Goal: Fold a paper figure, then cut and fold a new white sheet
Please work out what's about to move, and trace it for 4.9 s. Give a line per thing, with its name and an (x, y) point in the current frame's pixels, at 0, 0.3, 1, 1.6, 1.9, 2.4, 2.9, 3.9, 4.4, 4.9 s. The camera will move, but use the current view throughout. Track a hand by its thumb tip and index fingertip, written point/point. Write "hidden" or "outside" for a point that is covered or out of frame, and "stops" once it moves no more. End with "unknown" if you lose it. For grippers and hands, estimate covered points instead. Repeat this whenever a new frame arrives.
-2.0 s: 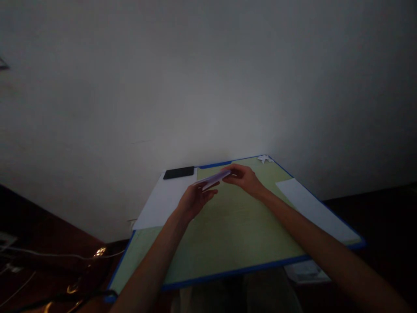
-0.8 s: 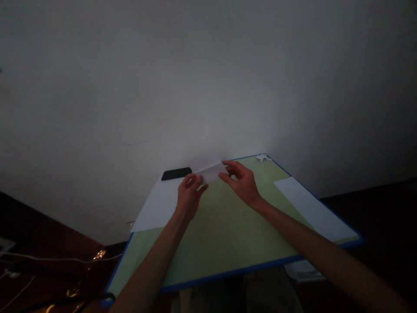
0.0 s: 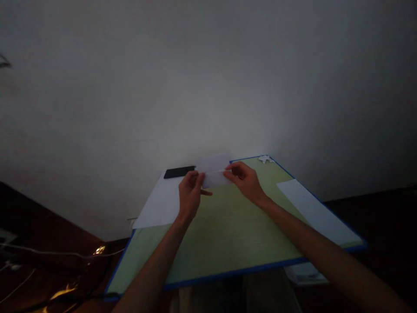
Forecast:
small folded white paper: (212, 171) (213, 173) (214, 173) (211, 175) (218, 176) (216, 179) (217, 182) (218, 181) (219, 184) (221, 201)
left hand: (206, 174)/(203, 175) (203, 174)/(202, 179) (203, 175)/(200, 178) (210, 175)/(207, 176) (218, 183)/(216, 180) (217, 184)/(214, 179) (215, 185)/(218, 184) (213, 181)/(212, 183) (211, 177)/(209, 176) (214, 179)/(213, 186)
right hand: (225, 173)/(227, 170) (224, 173)/(229, 165) (227, 167)/(230, 178) (219, 175)/(222, 176) (225, 170)/(228, 171) (221, 181)/(220, 180) (221, 184)/(219, 182) (224, 177)/(222, 176) (224, 177)/(225, 177) (219, 186)/(217, 185)

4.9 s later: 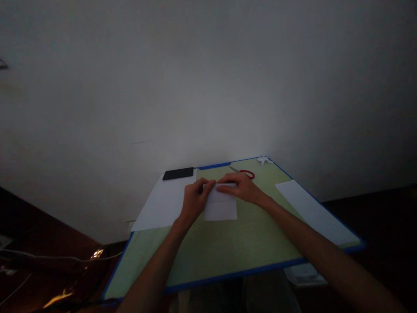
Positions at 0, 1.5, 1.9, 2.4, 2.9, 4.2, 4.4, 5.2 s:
small folded white paper: (220, 203) (222, 192) (223, 183) (219, 186) (221, 189) (219, 188) (220, 188) (215, 185)
left hand: (214, 181)/(212, 188) (207, 177)/(205, 186) (218, 185)/(208, 177) (213, 186)/(206, 176) (214, 182)/(209, 183) (217, 184)/(213, 181) (217, 184)/(211, 180) (209, 177)/(205, 175)
right hand: (218, 188)/(217, 186) (222, 176)/(225, 182) (223, 181)/(222, 180) (222, 184)/(224, 176) (226, 179)/(223, 169) (233, 178)/(221, 175) (225, 183)/(219, 174) (227, 187)/(220, 170)

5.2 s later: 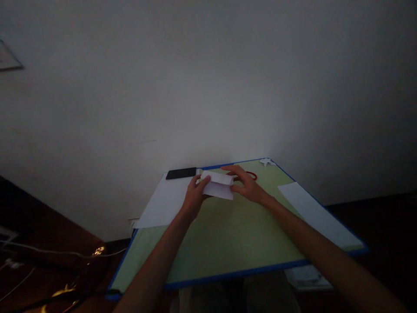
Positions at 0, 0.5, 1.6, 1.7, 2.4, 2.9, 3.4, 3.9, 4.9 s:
small folded white paper: (218, 184) (225, 181) (214, 182) (210, 184) (212, 178) (219, 184) (220, 188) stops
left hand: (211, 177)/(207, 175) (217, 184)/(214, 181) (213, 183)/(214, 180) (212, 182)/(213, 177) (220, 185)/(214, 174) (225, 190)/(224, 182) (233, 203)/(224, 178) (230, 198)/(220, 177) (230, 195)/(222, 180)
right hand: (229, 187)/(222, 170) (230, 173)/(234, 179) (228, 182)/(218, 171) (225, 185)/(216, 176) (222, 186)/(218, 169) (223, 183)/(221, 180) (221, 186)/(221, 183) stops

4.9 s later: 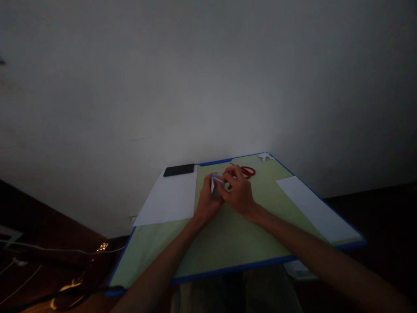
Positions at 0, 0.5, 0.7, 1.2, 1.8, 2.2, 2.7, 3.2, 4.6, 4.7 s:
small folded white paper: (216, 185) (214, 185) (215, 185) (212, 184) (213, 184) (216, 185) (215, 184) (216, 186) (221, 201) (221, 202)
left hand: (227, 191)/(219, 177) (226, 191)/(220, 179) (227, 192)/(220, 180) (225, 191)/(218, 178) (222, 190)/(218, 180) (222, 190)/(221, 181) (223, 189)/(220, 184) (224, 191)/(222, 186) (223, 217)/(238, 203) (222, 217)/(239, 204)
right hand: (218, 181)/(219, 182) (216, 187)/(213, 178) (216, 188)/(213, 178) (215, 190)/(211, 178) (215, 188)/(214, 178) (217, 187)/(218, 188) (217, 184)/(218, 186) (217, 183)/(217, 183) (227, 186)/(224, 186) (227, 187)/(224, 186)

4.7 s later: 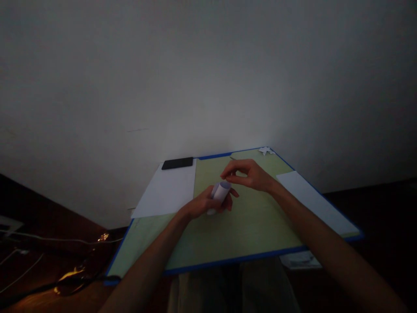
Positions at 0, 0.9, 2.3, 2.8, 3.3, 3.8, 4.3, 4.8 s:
small folded white paper: (220, 196) (219, 197) (224, 170) stops
left hand: (221, 210)/(237, 197) (220, 211)/(237, 198) (206, 171)/(210, 170) (210, 172)/(210, 171) (211, 173)/(210, 172) (213, 173)/(211, 173) (218, 177)/(217, 176) (215, 177)/(216, 172)
right hand: (226, 180)/(223, 179) (226, 185)/(222, 183) (234, 175)/(234, 167) (236, 176)/(233, 167) (236, 176)/(232, 166) (223, 173)/(218, 163) (220, 177)/(217, 170) (222, 174)/(221, 168)

